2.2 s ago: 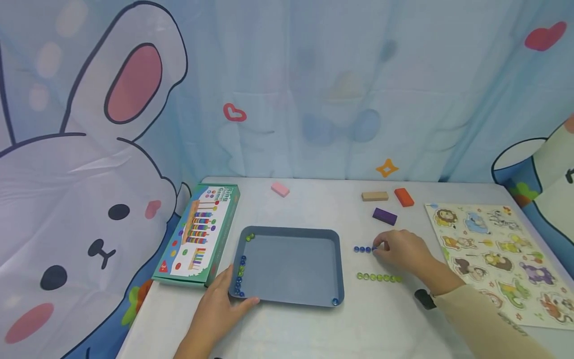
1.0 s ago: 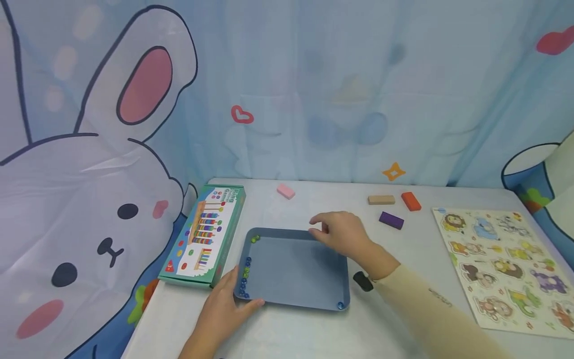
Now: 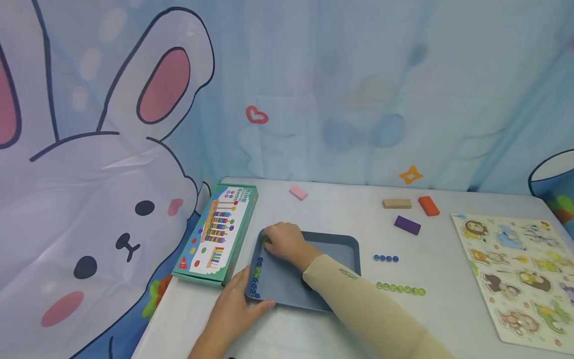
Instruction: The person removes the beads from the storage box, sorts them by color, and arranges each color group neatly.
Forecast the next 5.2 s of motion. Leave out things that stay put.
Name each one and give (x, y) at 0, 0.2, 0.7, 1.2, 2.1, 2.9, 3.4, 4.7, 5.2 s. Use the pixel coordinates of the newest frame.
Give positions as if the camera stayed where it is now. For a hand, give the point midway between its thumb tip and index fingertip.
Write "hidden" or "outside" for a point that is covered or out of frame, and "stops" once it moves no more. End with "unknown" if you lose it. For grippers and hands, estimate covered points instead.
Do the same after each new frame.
green bead: (265, 239) (265, 241) (265, 243) (277, 226) (396, 239) (431, 287) (430, 293) stops
right hand: (272, 242) (273, 242) (274, 244) (286, 228) (403, 242) (440, 289) (437, 296) (307, 234) (280, 236)

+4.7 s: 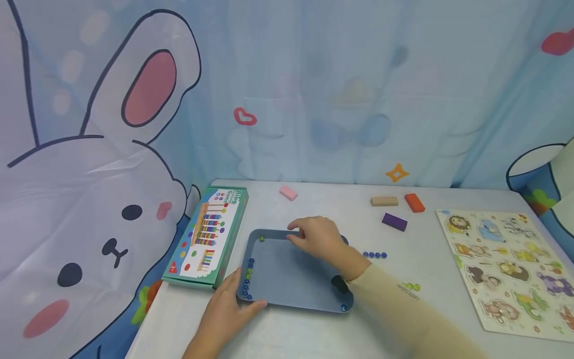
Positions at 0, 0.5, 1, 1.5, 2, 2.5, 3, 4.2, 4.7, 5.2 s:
green bead: (262, 239) (262, 238) (262, 239) (262, 237) (308, 218) (381, 242) (411, 266) (424, 288) stops
right hand: (297, 234) (271, 237) (270, 241) (272, 239) (317, 220) (389, 245) (419, 268) (431, 290) (432, 262) (349, 236)

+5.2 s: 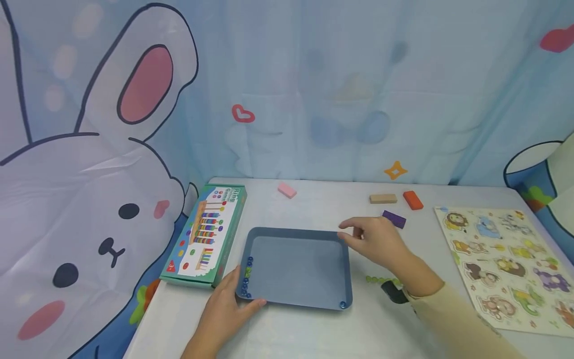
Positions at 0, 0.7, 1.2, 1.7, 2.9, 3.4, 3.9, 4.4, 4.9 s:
blue bead: (250, 259) (250, 259) (251, 258) (251, 257) (327, 219) (368, 223) (386, 240) (389, 251) (388, 252)
right hand: (348, 234) (264, 255) (260, 258) (258, 257) (336, 222) (376, 228) (394, 244) (396, 254) (396, 250)

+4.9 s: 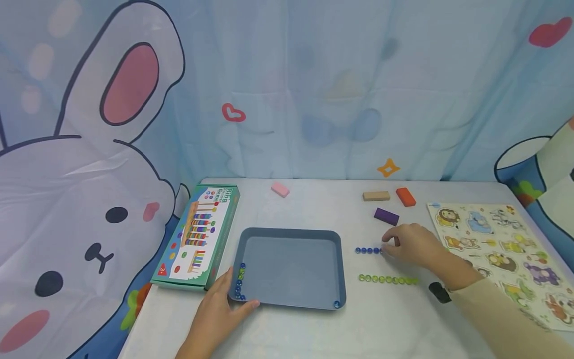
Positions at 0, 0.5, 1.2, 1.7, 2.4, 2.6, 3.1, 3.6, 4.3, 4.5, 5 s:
blue bead: (242, 265) (242, 265) (242, 265) (242, 265) (245, 258) (247, 253) (275, 239) (319, 228) (377, 234) (385, 239) (388, 248)
right hand: (390, 248) (372, 232) (273, 238) (254, 257) (253, 261) (257, 255) (283, 239) (329, 231) (386, 238) (393, 243) (397, 252)

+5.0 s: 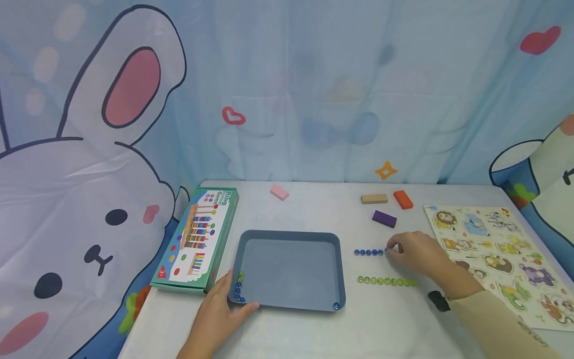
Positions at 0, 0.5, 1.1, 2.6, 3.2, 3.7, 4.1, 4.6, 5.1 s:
green bead: (241, 273) (241, 273) (241, 273) (241, 272) (243, 266) (270, 239) (300, 234) (346, 235) (388, 248)
right hand: (396, 254) (395, 255) (378, 239) (249, 270) (252, 265) (279, 239) (310, 235) (356, 239) (396, 251)

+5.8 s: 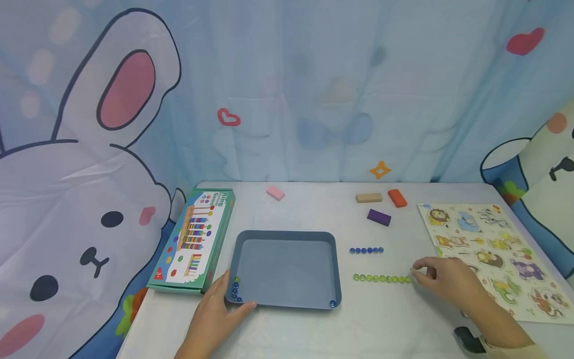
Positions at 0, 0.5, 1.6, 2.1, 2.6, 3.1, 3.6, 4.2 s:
green bead: (413, 269) (414, 279) hidden (413, 281) stops
green bead: (237, 279) (237, 279) (237, 279) (237, 279) (237, 279) (237, 277) (248, 253) (288, 238)
right hand: (420, 272) (422, 282) (366, 250) (272, 257) (246, 271) (245, 275) (255, 256) (296, 240)

